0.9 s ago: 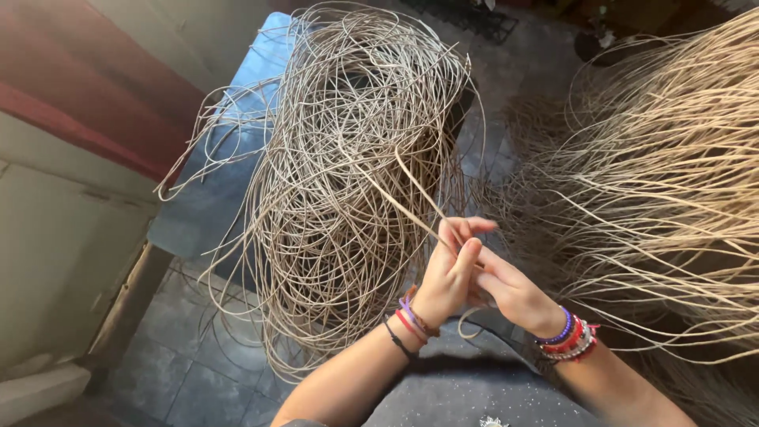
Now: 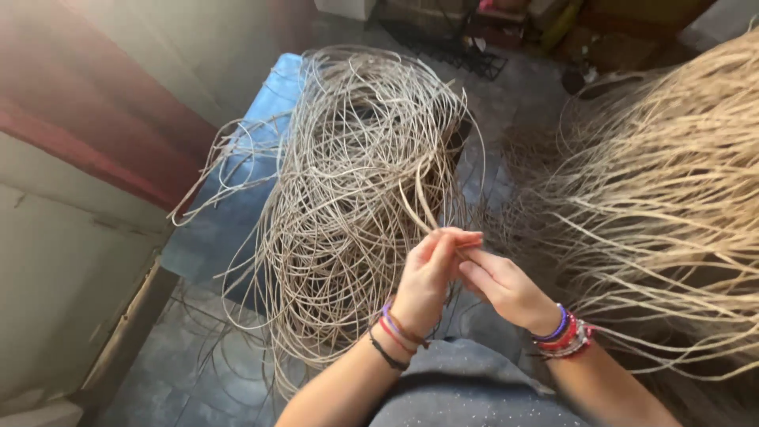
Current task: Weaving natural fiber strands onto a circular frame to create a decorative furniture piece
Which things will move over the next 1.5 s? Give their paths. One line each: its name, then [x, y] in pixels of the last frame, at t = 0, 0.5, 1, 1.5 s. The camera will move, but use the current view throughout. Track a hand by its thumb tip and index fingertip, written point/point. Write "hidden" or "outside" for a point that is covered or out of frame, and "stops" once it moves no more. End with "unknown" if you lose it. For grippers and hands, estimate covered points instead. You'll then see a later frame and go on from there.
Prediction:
small bunch of tan fiber strands: [448, 242] [429, 230] [418, 224] [470, 237]
left hand: [441, 232]/[468, 237] [420, 220]/[437, 222] [407, 214]/[435, 215] [461, 216]/[488, 214]
right hand: [467, 269]/[456, 280] [457, 254]/[448, 255] [457, 250]/[449, 257] [511, 281]/[498, 301]

